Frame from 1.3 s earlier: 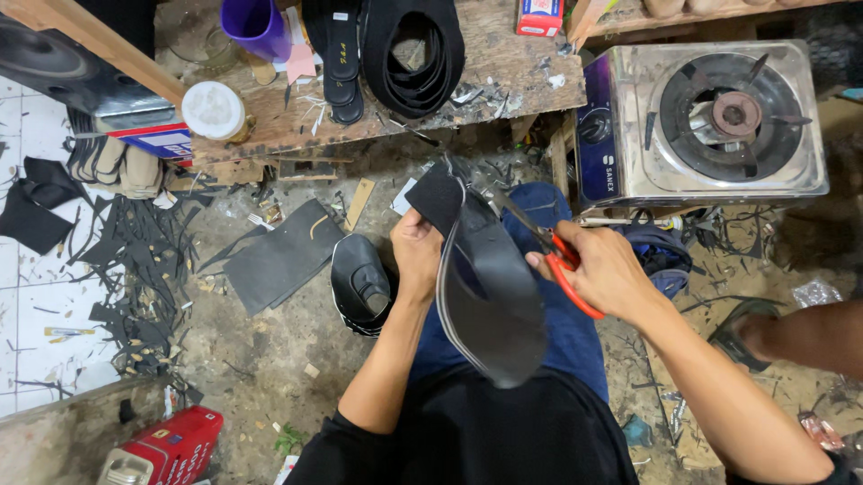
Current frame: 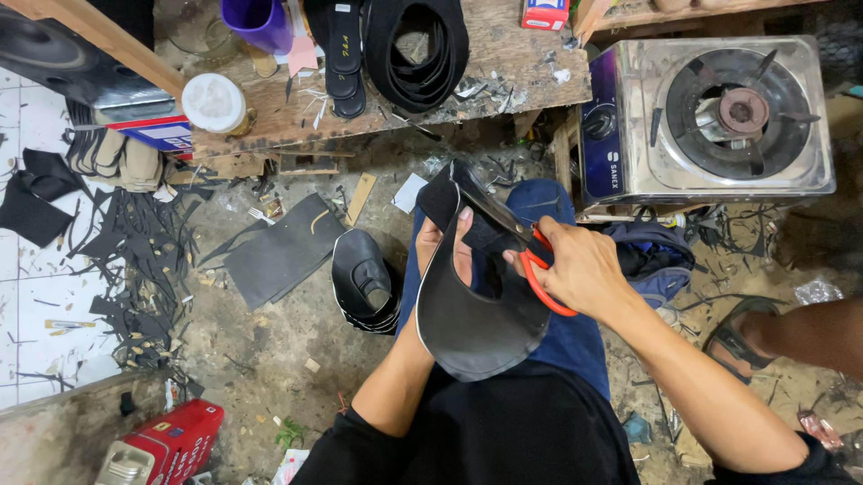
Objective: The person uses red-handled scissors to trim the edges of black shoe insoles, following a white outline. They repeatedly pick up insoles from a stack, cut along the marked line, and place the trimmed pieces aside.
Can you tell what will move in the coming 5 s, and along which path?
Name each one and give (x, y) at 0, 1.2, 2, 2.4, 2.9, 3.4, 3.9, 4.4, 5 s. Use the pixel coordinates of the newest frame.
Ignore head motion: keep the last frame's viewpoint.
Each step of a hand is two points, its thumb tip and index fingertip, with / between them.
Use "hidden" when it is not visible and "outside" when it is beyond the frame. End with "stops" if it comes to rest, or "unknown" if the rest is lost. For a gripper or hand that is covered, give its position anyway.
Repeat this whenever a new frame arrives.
red-handled scissors: (529, 247) (524, 241) (528, 239) (534, 226) (538, 216) (540, 218) (615, 215) (683, 150) (567, 204)
black leather shoe piece: (475, 276) (473, 267) (487, 275) (452, 240) (414, 218) (479, 225) (509, 241) (552, 218) (413, 17)
left hand: (467, 210)/(459, 187) (469, 209)/(458, 173) (471, 203)/(459, 172) (459, 197)/(452, 171) (469, 221)/(462, 179) (465, 229)/(458, 188) (427, 229)/(438, 191) (473, 284)/(450, 268) (453, 78)/(418, 43)
right hand: (507, 259)/(547, 243) (500, 250)/(545, 247) (505, 250)/(554, 256) (515, 255)/(559, 230) (525, 239)/(565, 207) (528, 244)/(570, 217) (577, 237)/(568, 210) (657, 138)/(620, 141) (528, 195)/(526, 206)

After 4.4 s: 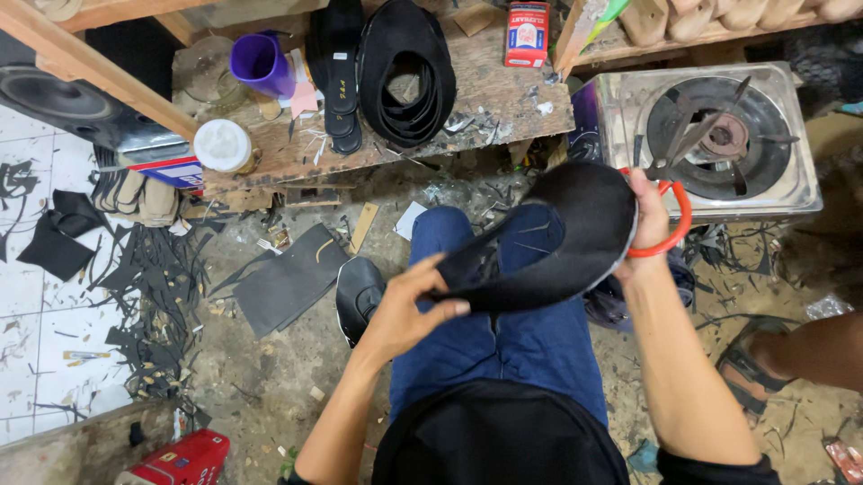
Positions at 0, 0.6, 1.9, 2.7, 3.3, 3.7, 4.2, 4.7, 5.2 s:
red-handled scissors: (661, 175) (551, 229) (493, 214) (518, 214) (499, 221) (501, 217) (527, 224) (636, 231) (543, 250)
black leather shoe piece: (542, 242) (404, 61) (403, 70) stops
black leather shoe piece: (359, 296) (359, 296) (359, 296) (359, 296) (368, 280) (365, 258) (453, 250) (552, 239) (463, 261)
left hand: (464, 308)/(441, 294) (439, 116)/(405, 86) (483, 213)/(490, 201) (417, 346)/(408, 344) (395, 287)/(385, 303) (341, 277)/(326, 277) (379, 268)/(405, 258) (491, 278)/(488, 263) (467, 258)/(466, 223)
right hand: (634, 164)/(601, 168) (513, 222)/(512, 232) (465, 221)/(475, 196) (495, 230)/(507, 210) (486, 242)/(497, 224) (486, 237)/(496, 217) (506, 225)/(500, 217) (582, 272)/(586, 242) (519, 281)/(536, 255)

